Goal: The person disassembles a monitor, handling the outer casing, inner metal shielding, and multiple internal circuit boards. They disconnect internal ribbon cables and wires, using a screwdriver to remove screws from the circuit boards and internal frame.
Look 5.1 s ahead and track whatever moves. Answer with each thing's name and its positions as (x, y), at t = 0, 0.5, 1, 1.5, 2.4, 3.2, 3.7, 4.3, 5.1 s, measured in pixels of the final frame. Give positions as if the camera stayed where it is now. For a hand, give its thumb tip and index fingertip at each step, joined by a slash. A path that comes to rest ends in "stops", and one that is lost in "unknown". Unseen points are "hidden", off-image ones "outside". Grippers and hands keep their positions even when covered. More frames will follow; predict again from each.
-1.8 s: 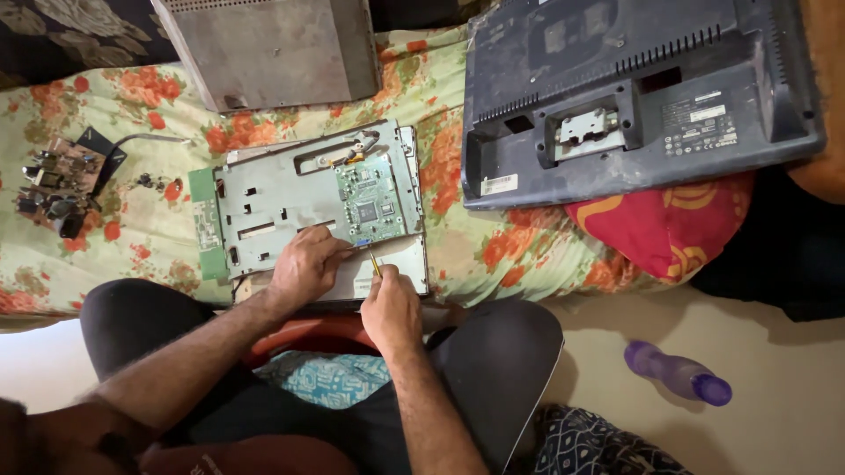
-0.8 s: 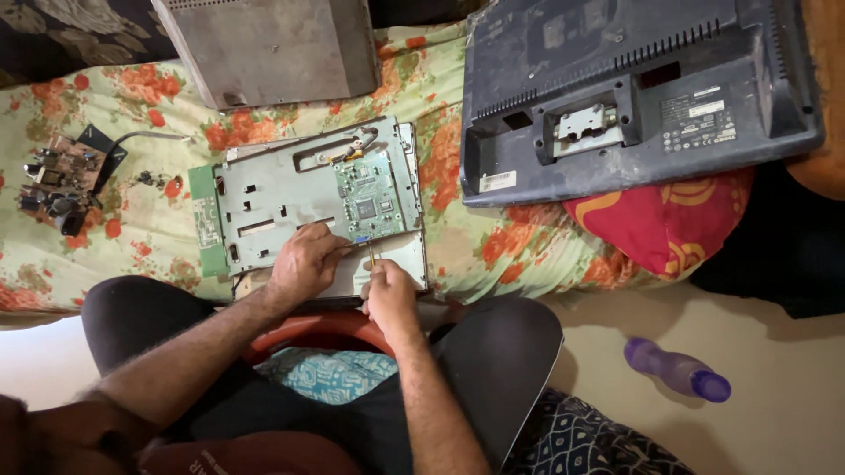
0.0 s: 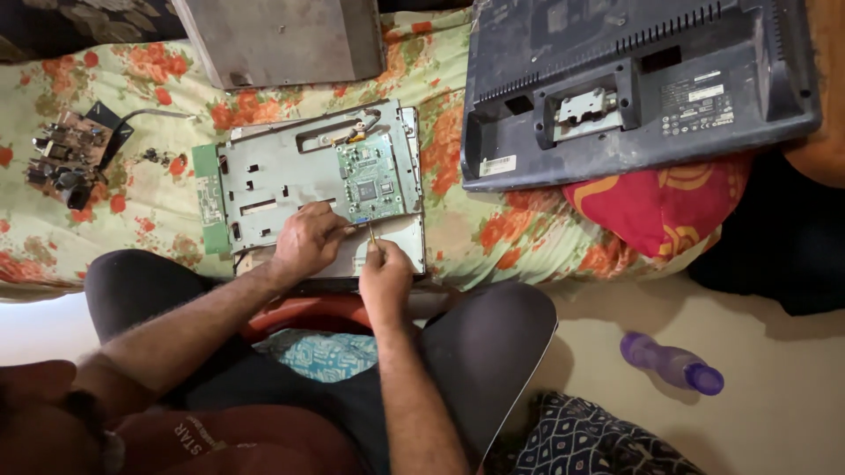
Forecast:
right hand: (372, 247)/(371, 244) (370, 249)/(375, 233) (367, 246)/(368, 231) (373, 247)/(378, 244) (372, 227)/(373, 241) (363, 230)/(363, 244) (355, 232)/(356, 239) (371, 226)/(365, 241) (371, 227)/(376, 235)

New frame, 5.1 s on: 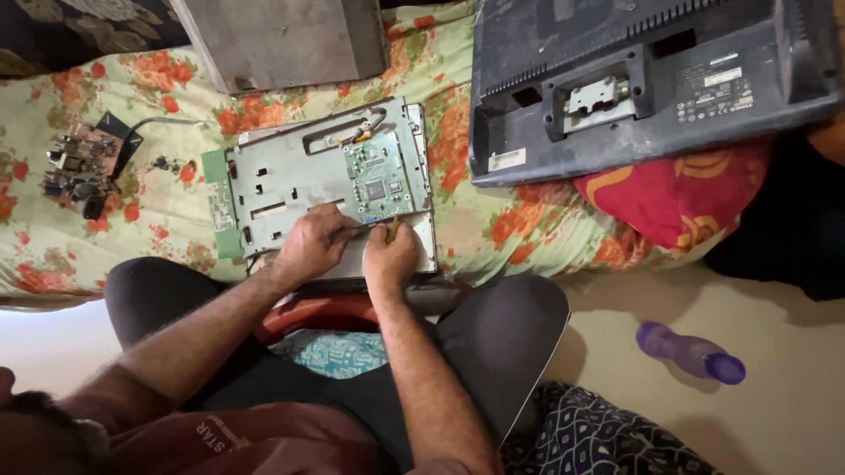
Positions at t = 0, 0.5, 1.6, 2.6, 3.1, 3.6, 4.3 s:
yellow-handled screwdriver: (391, 231) (387, 234) (394, 148) (402, 150) (401, 150) hidden hidden
left hand: (354, 234)/(354, 229) (351, 236)/(354, 229) (312, 205)/(330, 169) (311, 208)/(333, 170) (320, 206)/(340, 178) (319, 208)/(333, 171) (234, 185)/(213, 143)
right hand: (381, 225)/(386, 233) (377, 226)/(384, 231) (384, 162)/(402, 159) (390, 164)/(402, 150) (390, 163)/(400, 148) (394, 167)/(408, 134) (304, 161)/(325, 113)

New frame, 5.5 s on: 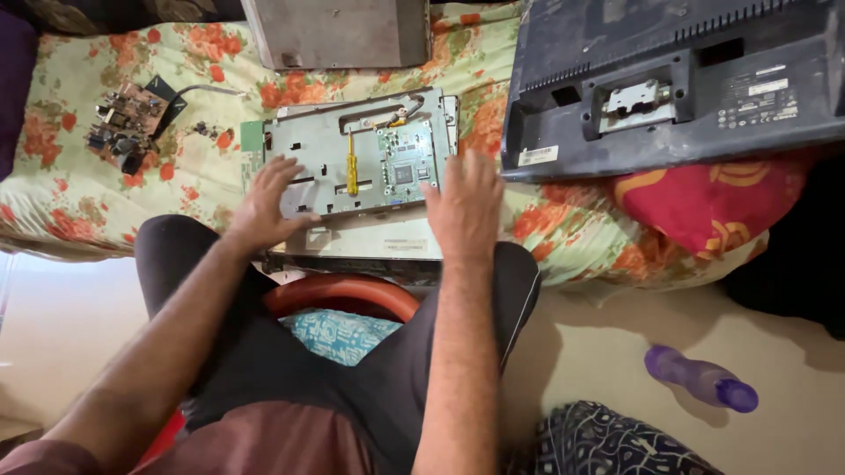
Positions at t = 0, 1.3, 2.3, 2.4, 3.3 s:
left hand: (314, 217)/(297, 166) (311, 223)/(303, 187) stops
right hand: (421, 185)/(454, 154) (407, 211)/(431, 180) (378, 208)/(373, 171) (376, 212)/(373, 174) (374, 220)/(384, 164)

